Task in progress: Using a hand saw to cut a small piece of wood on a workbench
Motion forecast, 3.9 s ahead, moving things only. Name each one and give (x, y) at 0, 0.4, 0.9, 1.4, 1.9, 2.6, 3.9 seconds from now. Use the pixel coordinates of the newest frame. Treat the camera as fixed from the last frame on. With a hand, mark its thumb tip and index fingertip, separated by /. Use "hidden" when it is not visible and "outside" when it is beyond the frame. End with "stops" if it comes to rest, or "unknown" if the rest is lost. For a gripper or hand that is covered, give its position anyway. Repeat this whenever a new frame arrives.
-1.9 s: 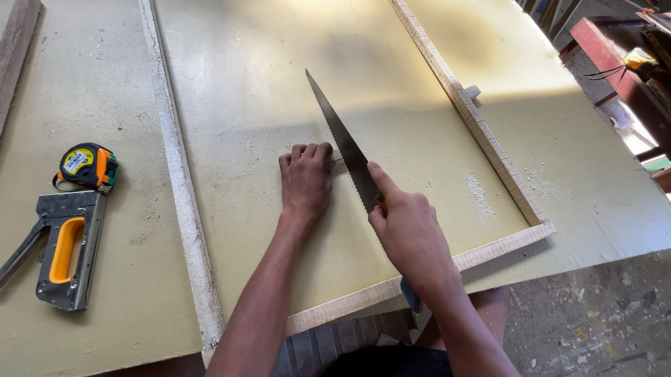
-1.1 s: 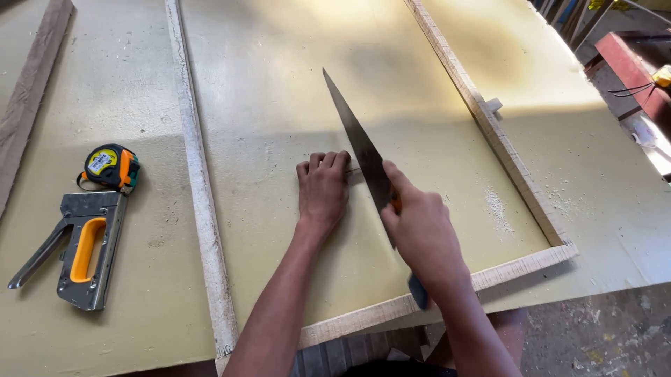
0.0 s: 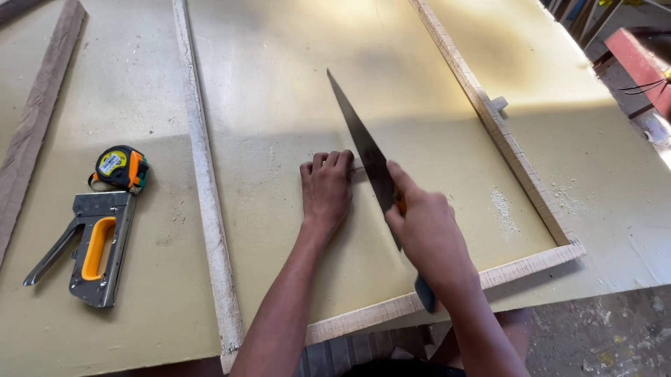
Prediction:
hand saw with blue and orange handle: (384, 186) (377, 172) (388, 196) (390, 193) (379, 186) (374, 171) (380, 183)
right hand: (397, 206)/(388, 159) (391, 194)/(382, 148) (404, 221)/(397, 172) (407, 220)/(401, 168) (393, 209)/(384, 162) (385, 195)/(381, 148) (389, 207)/(383, 161)

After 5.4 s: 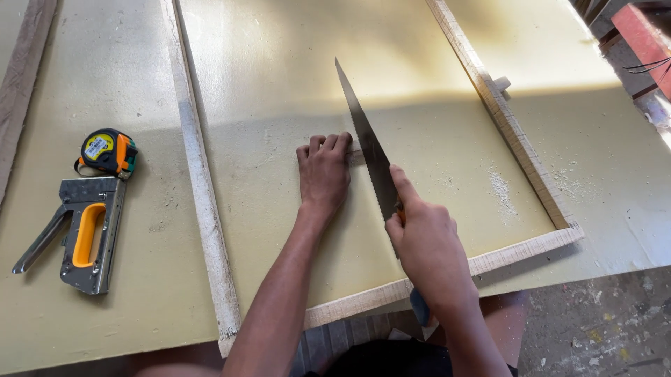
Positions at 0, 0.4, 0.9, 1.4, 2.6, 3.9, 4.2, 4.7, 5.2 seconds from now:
hand saw with blue and orange handle: (384, 186) (385, 170) (382, 181) (370, 140) (373, 143) (366, 143) (382, 184) (390, 199) (373, 162)
right hand: (401, 218)/(393, 167) (399, 193)/(393, 143) (396, 210)/(391, 159) (381, 158)/(380, 114) (386, 161)/(384, 115) (376, 153)/(370, 113) (393, 210)/(389, 159) (405, 227)/(397, 173) (387, 192)/(385, 142)

